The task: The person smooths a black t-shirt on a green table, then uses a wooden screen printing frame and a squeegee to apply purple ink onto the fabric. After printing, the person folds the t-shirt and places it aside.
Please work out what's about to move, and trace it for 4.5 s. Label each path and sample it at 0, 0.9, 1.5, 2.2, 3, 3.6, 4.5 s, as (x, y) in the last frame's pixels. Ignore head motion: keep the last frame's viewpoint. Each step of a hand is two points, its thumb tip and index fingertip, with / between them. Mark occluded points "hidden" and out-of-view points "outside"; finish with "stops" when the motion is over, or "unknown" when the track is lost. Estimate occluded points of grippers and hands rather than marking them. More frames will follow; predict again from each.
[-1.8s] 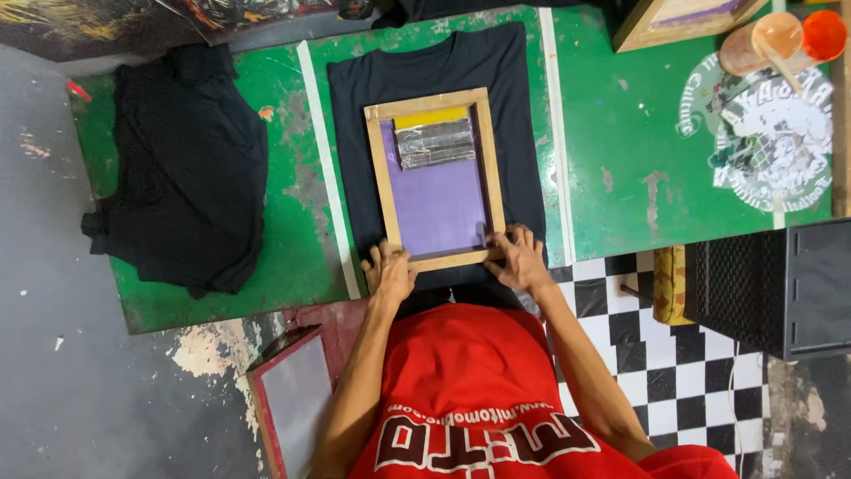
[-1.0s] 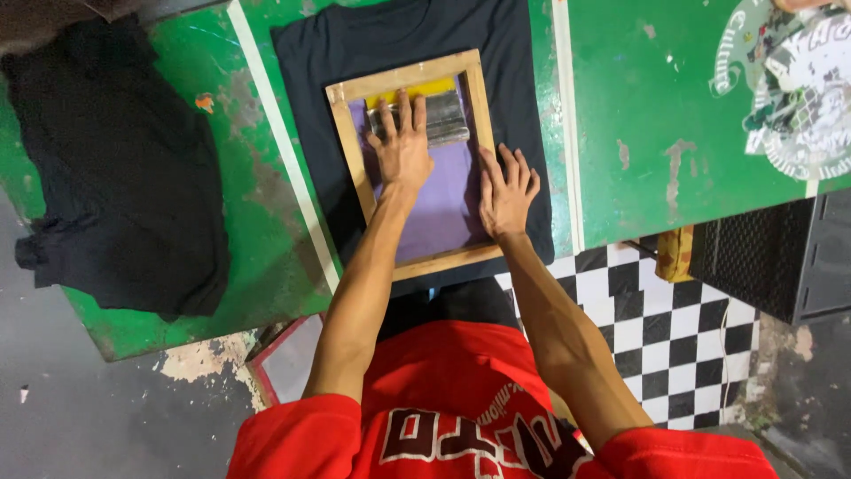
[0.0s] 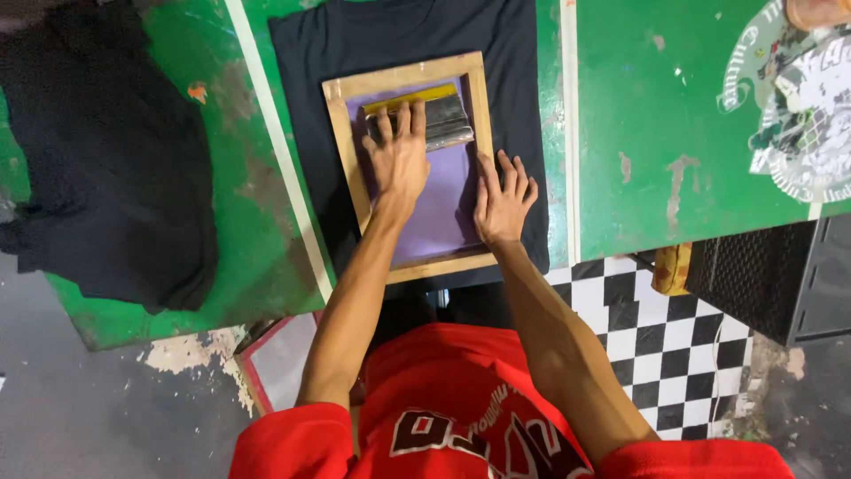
metal squeegee with yellow blade: (419, 121) (418, 183) (418, 189) (414, 130) (416, 193) (420, 244) (409, 139)
left hand: (413, 150)/(419, 99) (419, 217)/(423, 164) (417, 211)/(424, 168) (409, 152)/(419, 107) (417, 223)/(419, 175) (419, 266)/(429, 227) (405, 237)/(391, 193)

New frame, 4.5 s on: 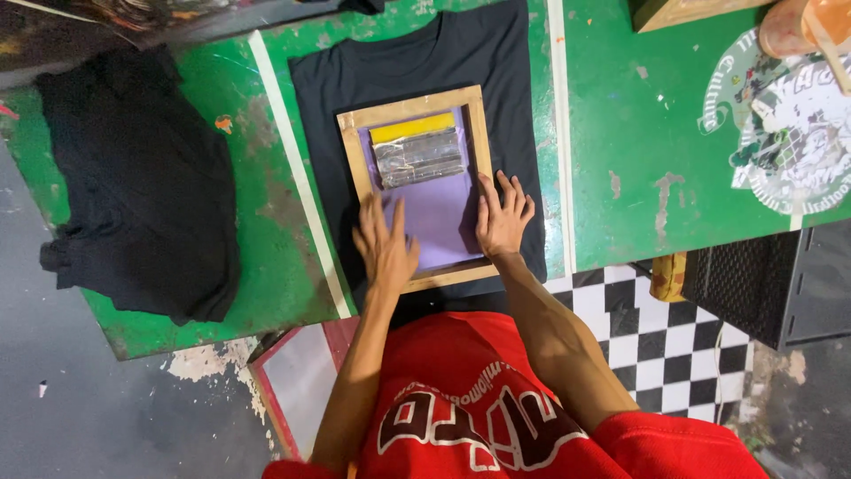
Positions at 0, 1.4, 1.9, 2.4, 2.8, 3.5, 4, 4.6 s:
small wooden screen printing frame with purple mesh: (424, 189) (442, 216) (439, 222) (438, 210) (434, 196) (432, 170) (485, 183) (639, 174)
metal squeegee with yellow blade: (418, 150) (432, 173) (427, 176) (428, 165) (425, 152) (424, 123) (481, 133) (645, 125)
left hand: (415, 242)/(401, 200) (403, 310)/(398, 279) (400, 313)/(396, 284) (405, 302)/(401, 278) (406, 293)/(399, 271) (387, 191)/(367, 177) (431, 202)/(417, 194) (577, 190)/(555, 179)
right hand: (480, 198)/(479, 173) (504, 296)/(510, 268) (498, 298)/(504, 272) (496, 295)/(500, 272) (488, 283)/(492, 263) (477, 185)/(507, 159) (545, 188)/(560, 171) (698, 177)/(710, 166)

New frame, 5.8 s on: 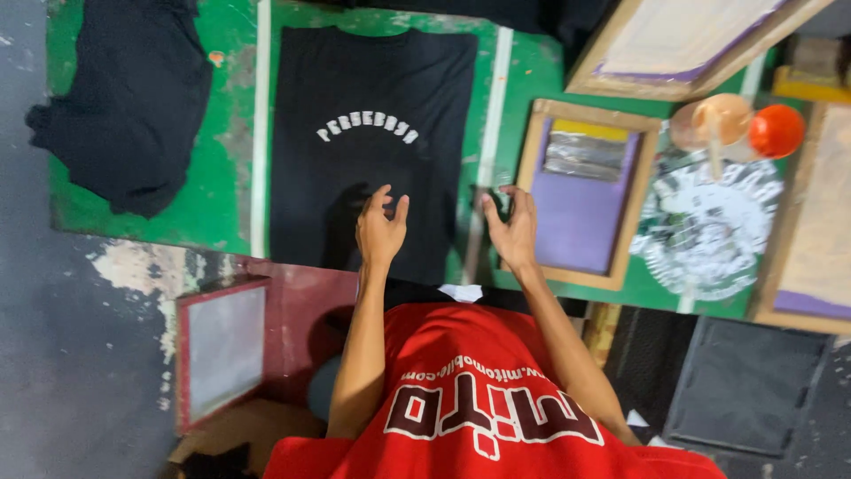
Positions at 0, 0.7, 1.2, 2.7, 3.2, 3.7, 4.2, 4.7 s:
black t-shirt with white arched lettering: (368, 153) (400, 138) (461, 235) (713, 457) outside stops
left hand: (406, 201)/(389, 188) (317, 174)/(315, 174) (355, 155)/(354, 152) (759, 427)/(760, 416) (796, 467)/(777, 463) (656, 443)/(650, 432) (435, 444)/(432, 427) (318, 394)/(316, 379)
right hand: (483, 200)/(500, 192) (472, 200)/(480, 204) (597, 302)/(595, 301) outside outside (753, 477)/(747, 473) (546, 435)/(541, 418) (400, 336)/(399, 326)

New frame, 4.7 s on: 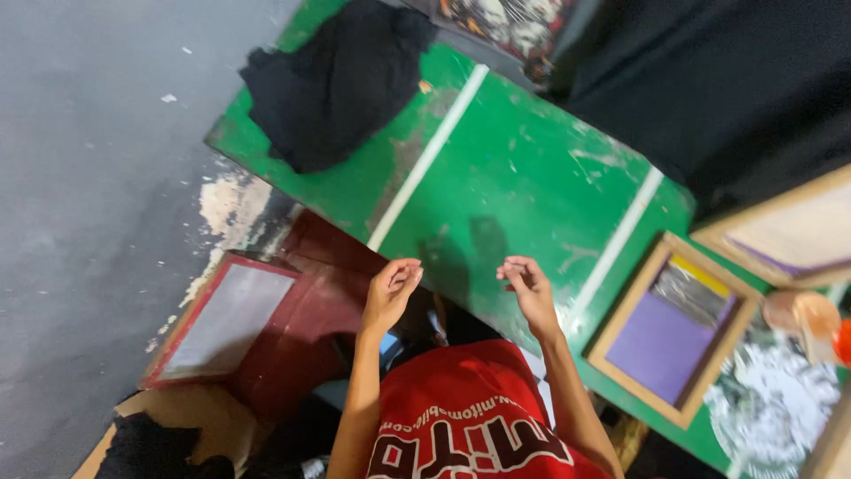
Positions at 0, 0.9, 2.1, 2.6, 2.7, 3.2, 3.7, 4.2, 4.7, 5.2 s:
plain crumpled black t-shirt: (339, 82) (306, 27) (463, 184) (544, 204) (551, 201) (570, 244) (801, 108) (647, 156) (683, 161) (729, 129)
left hand: (420, 275)/(419, 265) (346, 154)/(350, 156) (424, 205)/(424, 207) (456, 203)/(449, 206) (456, 199)/(447, 201) (440, 178)/(425, 180) (607, 185)/(615, 178) (608, 114)/(610, 101) (594, 210)/(587, 194) (632, 133)/(635, 117)
right hand: (508, 267)/(507, 261) (354, 116)/(357, 116) (506, 195)/(519, 196) (548, 248)/(553, 245) (561, 252)/(563, 252) (683, 284)/(687, 265) (606, 231)/(699, 194) (577, 220)/(571, 220) (590, 220)/(582, 221) (601, 239)/(591, 257)

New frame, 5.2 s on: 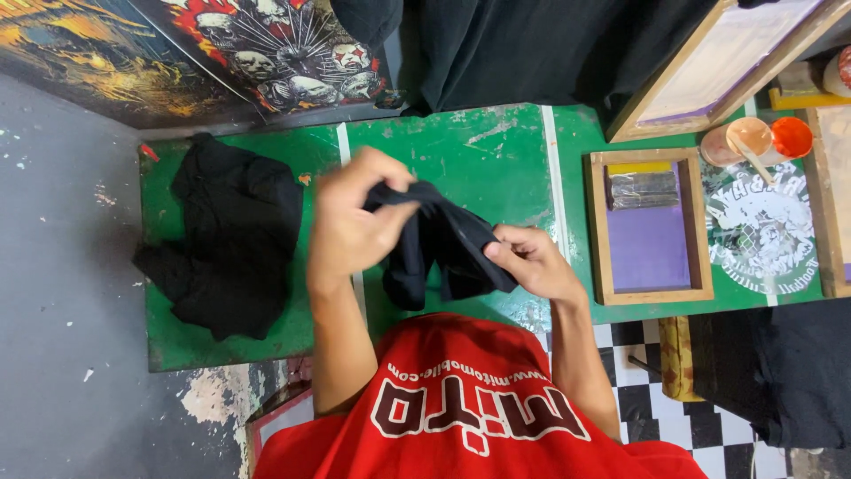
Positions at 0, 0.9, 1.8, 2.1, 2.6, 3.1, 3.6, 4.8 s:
plain crumpled black t-shirt: (439, 242) (468, 222) (452, 242) (474, 219) (483, 204) (466, 211) (469, 216) (472, 236)
left hand: (423, 193)/(409, 193) (451, 224)/(453, 220) (463, 225)/(476, 212) (396, 208)/(427, 194) (445, 224)/(450, 202) (396, 223)/(371, 189) (408, 262)/(421, 247) (414, 278)/(411, 242)
right hand: (490, 247)/(496, 265) (494, 226)/(504, 169) (504, 325)/(451, 305) (627, 203)/(603, 185) (459, 218)/(472, 211) (504, 238)/(506, 237) (508, 278)/(500, 261) (495, 245)/(503, 239)

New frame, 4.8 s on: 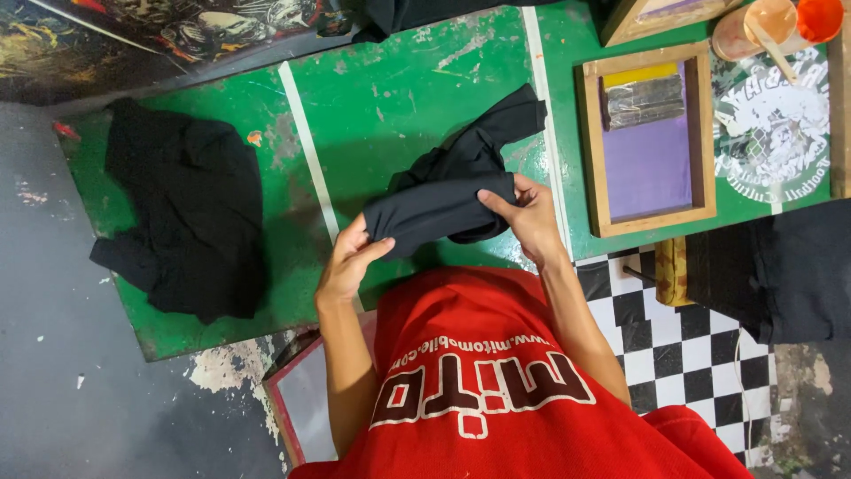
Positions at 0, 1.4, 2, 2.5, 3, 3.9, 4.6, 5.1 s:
plain crumpled black t-shirt: (455, 186) (454, 171) (465, 177) (470, 173) (468, 171) (471, 182) (478, 180) (472, 186)
left hand: (395, 242)/(387, 200) (443, 207)/(446, 195) (466, 219)/(471, 218) (455, 213)/(475, 199) (502, 254)/(517, 235) (518, 247)/(551, 230) (472, 234)/(481, 211) (434, 197)/(460, 199)
right hand: (481, 195)/(490, 186) (450, 235)/(457, 223) (486, 199)/(485, 186) (545, 181)/(556, 176) (507, 221)/(518, 192) (535, 210)/(553, 182) (496, 211)/(506, 163) (465, 223)/(462, 217)

